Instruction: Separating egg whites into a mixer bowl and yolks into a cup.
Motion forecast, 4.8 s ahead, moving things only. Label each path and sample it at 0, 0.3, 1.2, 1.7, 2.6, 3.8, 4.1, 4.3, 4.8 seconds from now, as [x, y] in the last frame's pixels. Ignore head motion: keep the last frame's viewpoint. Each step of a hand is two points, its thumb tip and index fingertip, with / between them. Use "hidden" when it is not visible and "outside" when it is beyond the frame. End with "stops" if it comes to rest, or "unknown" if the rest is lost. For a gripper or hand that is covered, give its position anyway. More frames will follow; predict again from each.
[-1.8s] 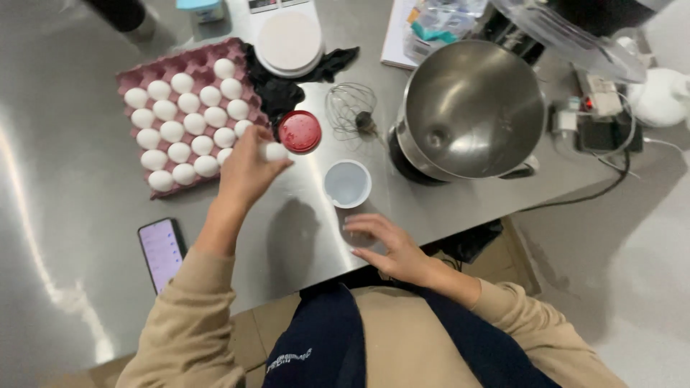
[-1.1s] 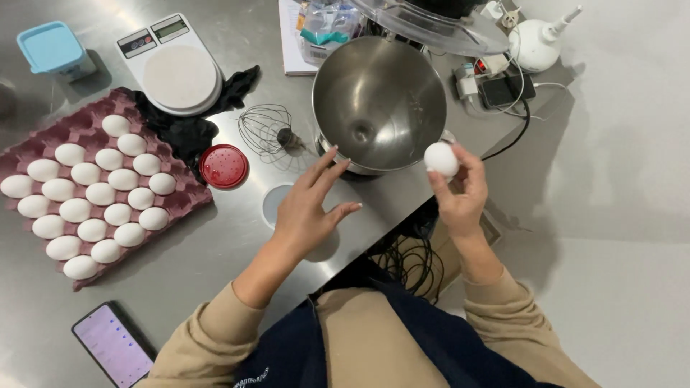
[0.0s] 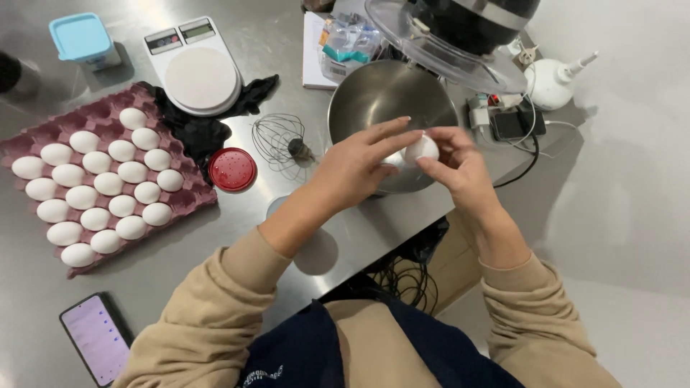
white egg: [422, 151] [399, 136] [381, 138] [377, 137] [379, 135] [376, 143] [386, 143] [394, 140] [395, 151]
left hand: [394, 171]/[418, 133] [397, 149]/[396, 119] [382, 149]/[379, 125] [379, 147]/[374, 136] [382, 146]/[368, 140] [378, 126]/[370, 129] [367, 120]/[373, 96] [359, 140]/[368, 105] [362, 184]/[363, 150]
right hand: [424, 160]/[431, 132] [408, 146]/[400, 128] [386, 151]/[386, 125] [382, 148]/[380, 132] [389, 147]/[381, 131] [396, 145]/[382, 132] [403, 147]/[389, 131] [408, 146]/[400, 126] [409, 157]/[404, 135]

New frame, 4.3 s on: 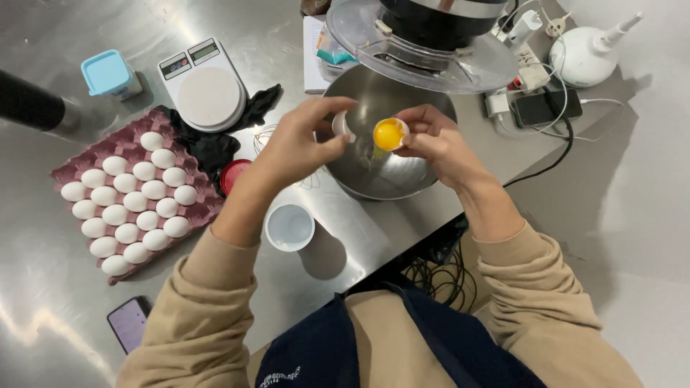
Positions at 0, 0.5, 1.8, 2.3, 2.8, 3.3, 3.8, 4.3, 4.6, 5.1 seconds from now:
white egg: [389, 134] [388, 146] [371, 164] [352, 165] [368, 164] [369, 162] [371, 155] [396, 135] stops
left hand: [348, 139]/[352, 101] [358, 181]/[354, 147] [369, 185]/[363, 151] [364, 179]/[358, 145] [366, 182]/[368, 146] [369, 173]/[372, 138] [362, 154]/[365, 125] [380, 168]/[378, 129] [405, 182]/[383, 128] [407, 176]/[392, 130]
right hand: [406, 137]/[398, 117] [407, 149]/[402, 126] [395, 167]/[395, 136] [421, 155]/[410, 119] [402, 170]/[385, 135] [395, 174]/[385, 143] [396, 168]/[394, 136] [411, 150]/[417, 119] [412, 146]/[422, 116] [410, 144]/[421, 115]

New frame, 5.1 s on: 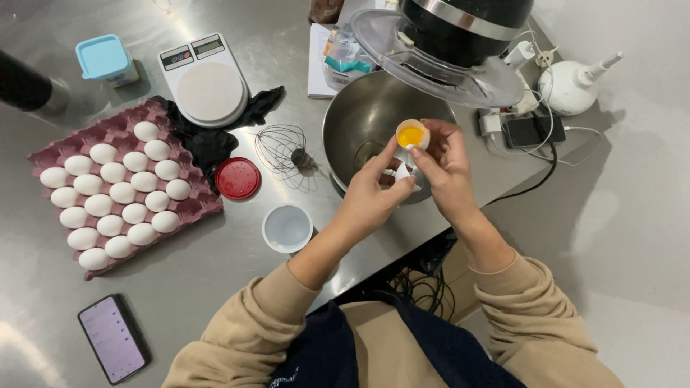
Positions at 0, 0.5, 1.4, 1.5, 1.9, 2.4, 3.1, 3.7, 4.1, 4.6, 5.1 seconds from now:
white egg: [411, 136] [420, 130] [239, 232] [233, 234] [227, 224] [196, 205] [195, 211] stops
white egg: [165, 222] [165, 222] [165, 222] [165, 222] [165, 222] [175, 218] [188, 213] [455, 181] [456, 184] [414, 173] [380, 162]
left hand: [412, 181]/[396, 136] [397, 185]/[393, 149] [274, 239]/[257, 216] [277, 239]/[262, 212] [288, 232]/[266, 200] [250, 213]/[228, 184] [211, 218]/[189, 199] [367, 229]/[353, 190] [359, 213]/[358, 202] [392, 188]/[418, 158] [374, 169]/[374, 141]
right hand: [415, 151]/[426, 124] [421, 143]/[436, 117] [314, 230]/[296, 212] [316, 228]/[292, 215] [286, 228]/[282, 200] [321, 225]/[317, 201] [344, 228]/[339, 210] [434, 194]/[456, 169] [438, 192]/[461, 169] [412, 177]/[422, 144] [386, 175]/[382, 143]

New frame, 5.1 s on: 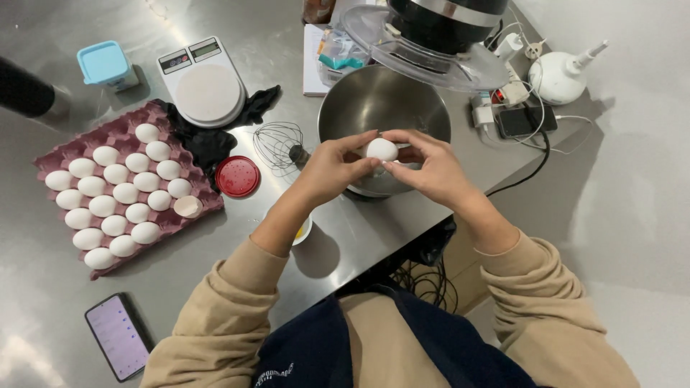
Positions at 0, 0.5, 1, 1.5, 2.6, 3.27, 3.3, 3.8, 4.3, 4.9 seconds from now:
white egg: [381, 151] [382, 154] [381, 156] [381, 152] [395, 140] [414, 136] [415, 136] [407, 144] [391, 151] [384, 160]
left hand: [376, 163]/[376, 135] [377, 163]/[376, 138] [378, 164]/[371, 139] [375, 159]/[372, 135] [372, 143]/[377, 122] [362, 141]/[368, 107] [365, 144]/[372, 110] [371, 170]/[370, 139] [371, 178]/[365, 150] [371, 182]/[360, 159]
right hand: [388, 167]/[384, 136] [387, 169]/[383, 136] [381, 167]/[379, 138] [378, 163]/[378, 141] [403, 148]/[389, 134] [415, 144]/[404, 126] [415, 144]/[404, 126] [413, 153]/[400, 135] [402, 159]/[393, 142] [393, 170]/[389, 145]

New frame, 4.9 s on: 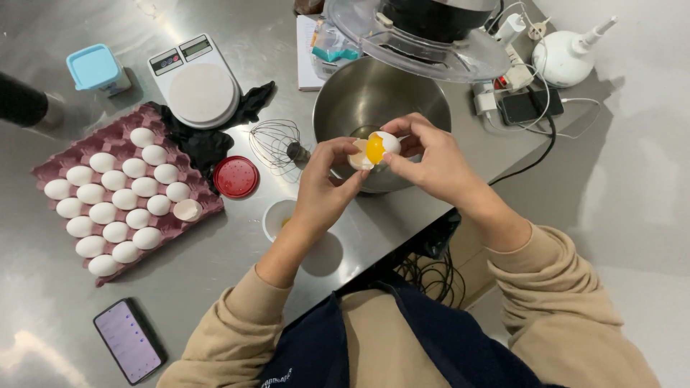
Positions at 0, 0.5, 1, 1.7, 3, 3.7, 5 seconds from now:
white egg: [374, 150] [368, 151] [366, 137] [384, 134] [372, 113] [288, 200] [164, 232]
left hand: [367, 172]/[355, 148] [363, 173]/[351, 153] [364, 161]/[353, 137] [368, 158]/[364, 129] [361, 138]/[349, 114] [300, 216]/[290, 191] [211, 236]/[187, 208]
right hand: [389, 159]/[384, 133] [395, 159]/[396, 129] [410, 146]/[405, 111] [403, 172]/[383, 119] [394, 192]/[384, 138] [416, 166]/[412, 132] [313, 221]/[305, 194]

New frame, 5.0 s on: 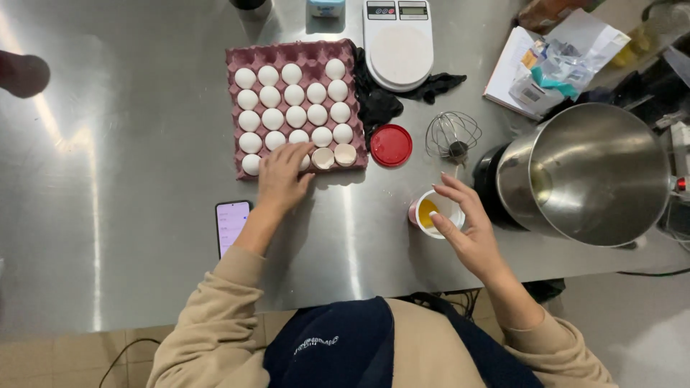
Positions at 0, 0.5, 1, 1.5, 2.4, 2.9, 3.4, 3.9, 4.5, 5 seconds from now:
white egg: [303, 162] [305, 156] [532, 217] [678, 231] [669, 220] [626, 194] [618, 195] [619, 195] [620, 191] [628, 193]
left hand: [312, 177]/[310, 142] [303, 173]/[300, 146] [453, 224]/[443, 175] [512, 236]/[513, 191] [561, 211]/[611, 183] [547, 191]/[556, 148] [541, 190]/[548, 152] [538, 188]/[547, 152] [547, 183]/[552, 151] [541, 169]/[547, 158]
right hand: [433, 216]/[437, 187] [451, 217]/[453, 196] [448, 234]/[465, 197] [609, 229]/[653, 210] [576, 207]/[600, 178] [561, 199]/[579, 161] [549, 193]/[565, 165] [546, 191]/[562, 165] [547, 188]/[561, 161] [559, 194]/[564, 162]

